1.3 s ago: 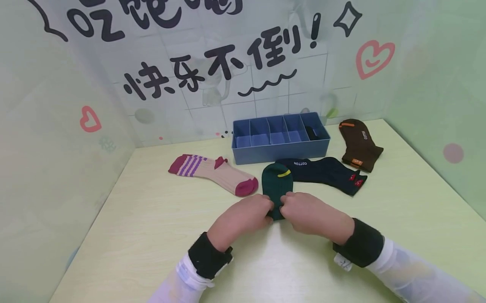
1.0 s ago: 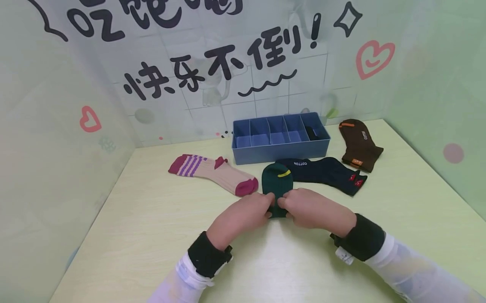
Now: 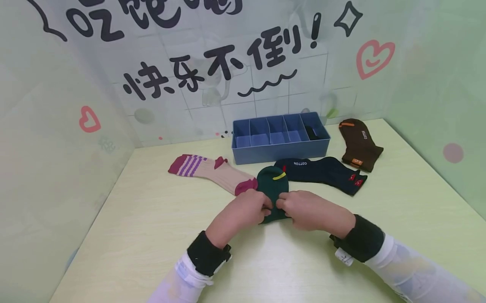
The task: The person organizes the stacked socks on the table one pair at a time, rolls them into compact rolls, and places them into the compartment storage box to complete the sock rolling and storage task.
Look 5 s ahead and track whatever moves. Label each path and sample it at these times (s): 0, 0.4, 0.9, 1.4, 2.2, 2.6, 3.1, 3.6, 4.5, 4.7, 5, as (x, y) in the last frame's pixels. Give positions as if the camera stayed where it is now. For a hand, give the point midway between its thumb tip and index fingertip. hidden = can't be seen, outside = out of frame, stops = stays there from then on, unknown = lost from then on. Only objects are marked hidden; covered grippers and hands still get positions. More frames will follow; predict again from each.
dark green socks with yellow stripe: (274, 194) (274, 191) (273, 191) (276, 203) (275, 201) (276, 200) (277, 195) (276, 194) (276, 207) stops
left hand: (267, 211) (265, 208) (264, 216) (267, 225) (267, 217) (267, 212) (271, 209) (269, 210) (267, 218) (266, 213) (265, 213)
right hand: (281, 212) (280, 209) (279, 213) (283, 223) (282, 215) (282, 221) (284, 215) (280, 207) (278, 211) stops

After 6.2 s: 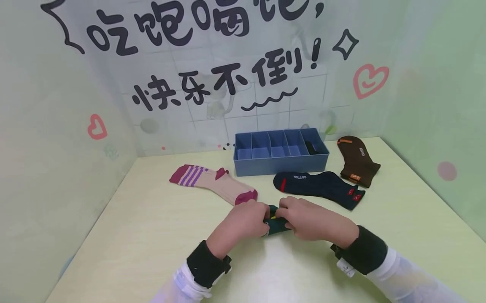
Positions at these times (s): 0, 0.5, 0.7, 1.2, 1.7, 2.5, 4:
dark green socks with yellow stripe: (276, 222) (274, 225) (276, 228) (278, 234) (279, 231) (277, 231) (296, 148)
left hand: (263, 224) (262, 223) (265, 225) (268, 235) (269, 231) (270, 232) (259, 219)
right hand: (279, 222) (277, 226) (279, 232) (275, 229) (274, 230) (274, 235) (292, 138)

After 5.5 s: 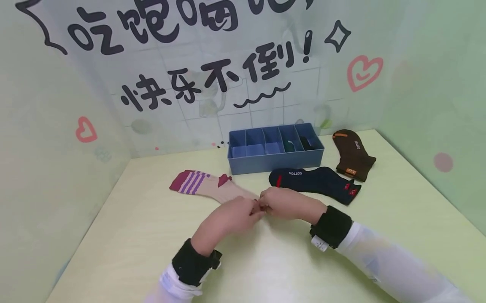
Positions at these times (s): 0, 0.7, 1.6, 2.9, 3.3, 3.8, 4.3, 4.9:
pink socks with purple stripes: (218, 189) (238, 197) (234, 207) (249, 222) (248, 221) (247, 222) stops
left hand: (255, 212) (219, 206) (232, 224) (250, 222) (236, 211) (235, 206) (235, 198) (233, 198)
right hand: (257, 208) (285, 210) (274, 206) (270, 262) (261, 257) (259, 269) stops

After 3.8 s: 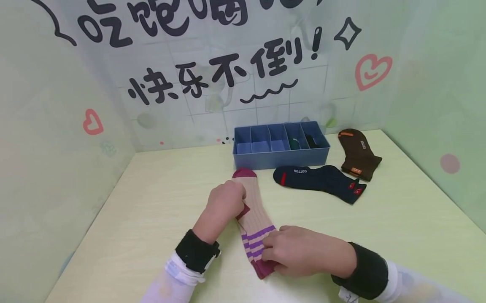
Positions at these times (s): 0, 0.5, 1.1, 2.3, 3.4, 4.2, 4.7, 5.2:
pink socks with purple stripes: (253, 216) (251, 213) (250, 215) (267, 221) (267, 219) stops
left hand: (240, 201) (241, 193) (239, 193) (256, 214) (254, 199) unknown
right hand: (265, 262) (261, 262) (263, 263) (278, 278) (273, 275) (280, 277) (280, 277) (286, 266)

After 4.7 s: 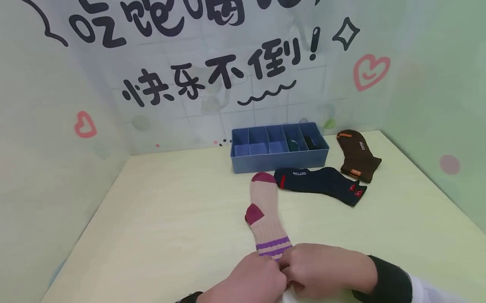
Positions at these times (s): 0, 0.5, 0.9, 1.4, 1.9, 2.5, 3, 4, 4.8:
left hand: (271, 285) (274, 281) (268, 271) (269, 270) (268, 274) (265, 260) (264, 261) (268, 268) (262, 252)
right hand: (280, 283) (285, 273) (285, 275) (281, 269) (282, 272) (276, 263) (273, 256) (280, 261) (279, 250)

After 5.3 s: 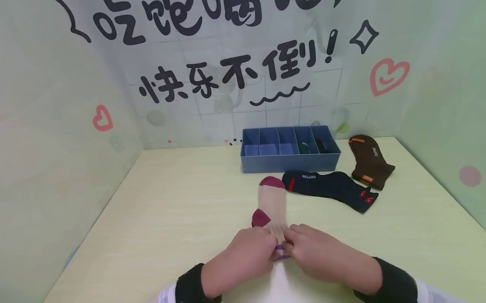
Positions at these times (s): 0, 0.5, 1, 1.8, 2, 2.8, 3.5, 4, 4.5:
pink socks with purple stripes: (274, 223) (277, 221) (275, 220) (275, 220) (281, 225) (283, 226) (282, 222) (277, 229) (278, 233)
left hand: (269, 251) (272, 240) (272, 242) (268, 242) (273, 251) (271, 241) (270, 238) (269, 243) (273, 254)
right hand: (282, 247) (278, 242) (279, 244) (282, 242) (287, 250) (287, 246) (289, 239) (282, 245) (280, 247)

